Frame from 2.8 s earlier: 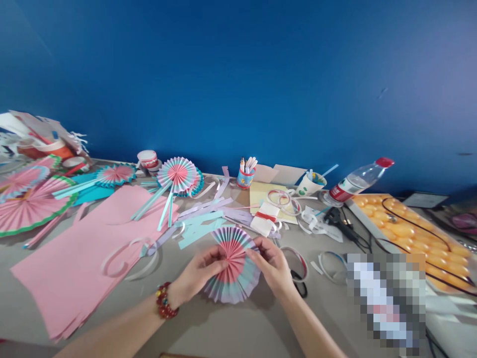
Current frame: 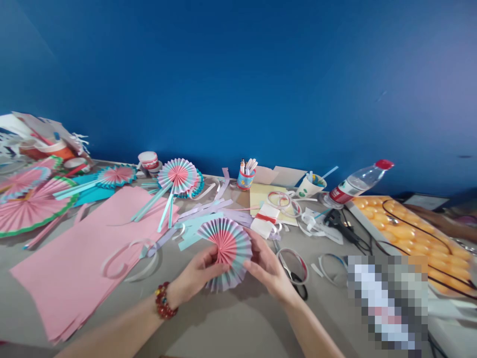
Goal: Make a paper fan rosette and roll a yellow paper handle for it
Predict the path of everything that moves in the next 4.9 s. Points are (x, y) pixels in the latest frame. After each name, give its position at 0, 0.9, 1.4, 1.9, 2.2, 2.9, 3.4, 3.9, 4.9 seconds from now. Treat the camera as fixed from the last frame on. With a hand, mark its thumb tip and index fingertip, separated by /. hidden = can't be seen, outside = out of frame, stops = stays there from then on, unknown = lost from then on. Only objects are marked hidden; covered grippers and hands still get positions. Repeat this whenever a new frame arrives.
pink, teal and lilac pleated paper rosette: (224, 253) (233, 262) (237, 259) (242, 252) (244, 252) (249, 242) (246, 244) (246, 246) (245, 252)
left hand: (230, 265)/(234, 257) (221, 250)/(221, 245) (215, 241)/(216, 250) (219, 252)/(220, 253) (221, 260)/(223, 262) (228, 263)/(227, 264) (212, 250)/(213, 255) (212, 248)/(214, 250) (214, 247)/(227, 243)
right hand: (245, 259)/(243, 230) (244, 261)/(239, 247) (246, 257)/(244, 251) (252, 251)/(250, 247) (253, 250)/(251, 246) (257, 243)/(256, 240) (255, 245)/(253, 239) (255, 246)/(252, 241) (254, 252)/(251, 244)

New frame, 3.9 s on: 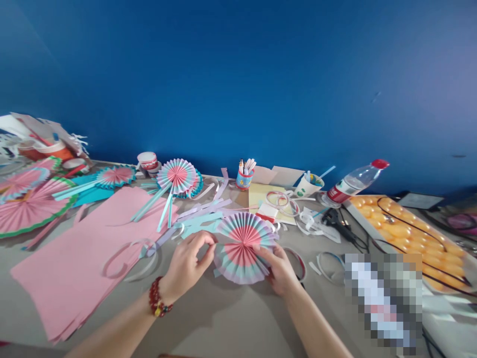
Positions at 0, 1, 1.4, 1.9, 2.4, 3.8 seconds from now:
pink, teal and lilac pleated paper rosette: (244, 245) (243, 251) (243, 251) (243, 249) (238, 245) (229, 233)
left hand: (210, 247)/(213, 249) (213, 245)/(226, 242) (214, 246)/(222, 246) (216, 249)/(221, 251) (210, 246)/(216, 249) (205, 242)/(210, 245)
right hand: (254, 245)/(250, 239) (252, 250)/(249, 243) (253, 249)/(250, 241) (259, 244)/(254, 241) (266, 238)/(253, 231) (262, 243)/(248, 238)

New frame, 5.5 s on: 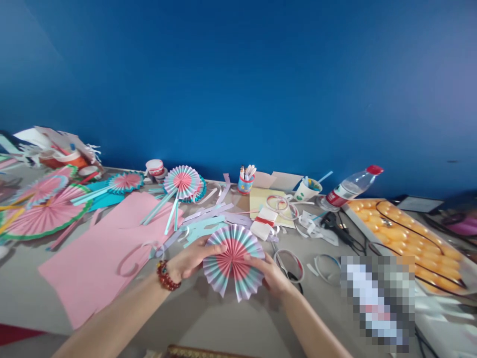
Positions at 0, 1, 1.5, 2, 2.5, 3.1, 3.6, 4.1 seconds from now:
pink, teal and lilac pleated paper rosette: (233, 261) (236, 231) (234, 231) (233, 236) (231, 234) stops
left hand: (227, 246)/(227, 243) (222, 222)/(223, 227) (223, 228)/(227, 232) (222, 222)/(220, 226) (222, 220)/(222, 222) (224, 221)/(225, 222) (223, 221)/(223, 221) (222, 221)/(222, 219)
right hand: (245, 256)/(239, 249) (254, 227)/(251, 229) (252, 232)/(250, 232) (249, 232)/(248, 223) (236, 241)/(233, 224) (238, 236)/(231, 230) (238, 232)/(231, 230) (238, 232)/(238, 224)

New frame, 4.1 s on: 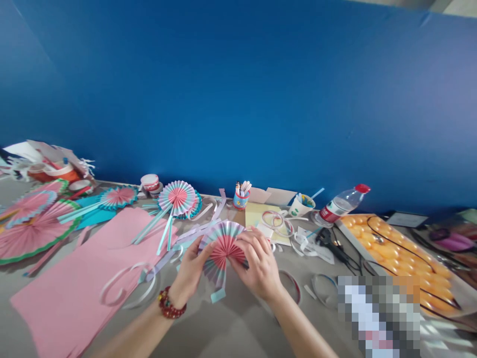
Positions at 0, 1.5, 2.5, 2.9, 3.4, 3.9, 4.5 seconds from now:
left hand: (216, 242)/(217, 239) (221, 246)/(218, 241) (222, 249)/(220, 247) (223, 248)/(219, 248) (224, 249)/(222, 247) (218, 245)/(218, 243) (226, 255)/(224, 251)
right hand: (233, 253)/(233, 245) (234, 250)/(230, 254) (232, 249)/(227, 251) (233, 248)/(227, 249) (235, 251)/(227, 248) (244, 255)/(243, 248) (254, 247)/(252, 242)

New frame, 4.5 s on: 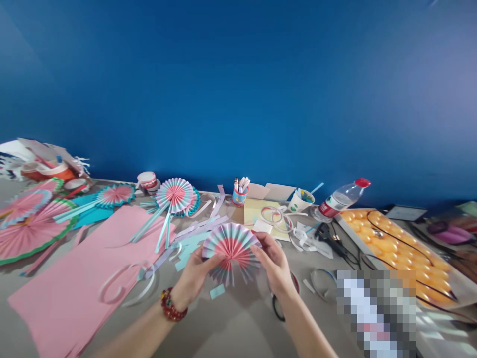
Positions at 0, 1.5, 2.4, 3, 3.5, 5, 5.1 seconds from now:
left hand: (224, 252)/(222, 248) (222, 249)/(223, 247) (221, 247)/(221, 245) (218, 244)/(217, 241) (221, 248)/(220, 244) (226, 261)/(229, 253) (225, 261)/(229, 253)
right hand: (252, 244)/(251, 238) (236, 257)/(236, 251) (235, 257)/(234, 254) (234, 263)/(233, 260) (234, 263)/(232, 258) (248, 254)/(246, 248) (247, 253)/(246, 249)

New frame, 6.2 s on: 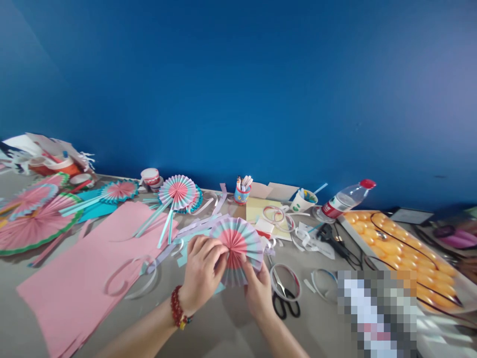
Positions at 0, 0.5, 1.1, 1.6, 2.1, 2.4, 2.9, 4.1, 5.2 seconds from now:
left hand: (223, 251)/(228, 253) (222, 249)/(225, 252) (226, 257)/(229, 249) (224, 249)/(226, 247) (219, 247)/(223, 249) (220, 247)/(225, 247) (220, 248)/(224, 249) (218, 250)/(222, 254) (215, 236)/(219, 236)
right hand: (243, 257)/(242, 253) (239, 257)/(237, 254) (239, 258)/(238, 250) (235, 264)/(234, 253) (226, 281)/(233, 254) (247, 286)/(240, 246) (245, 286)/(235, 253) (253, 282)/(242, 248) (253, 249)/(258, 233)

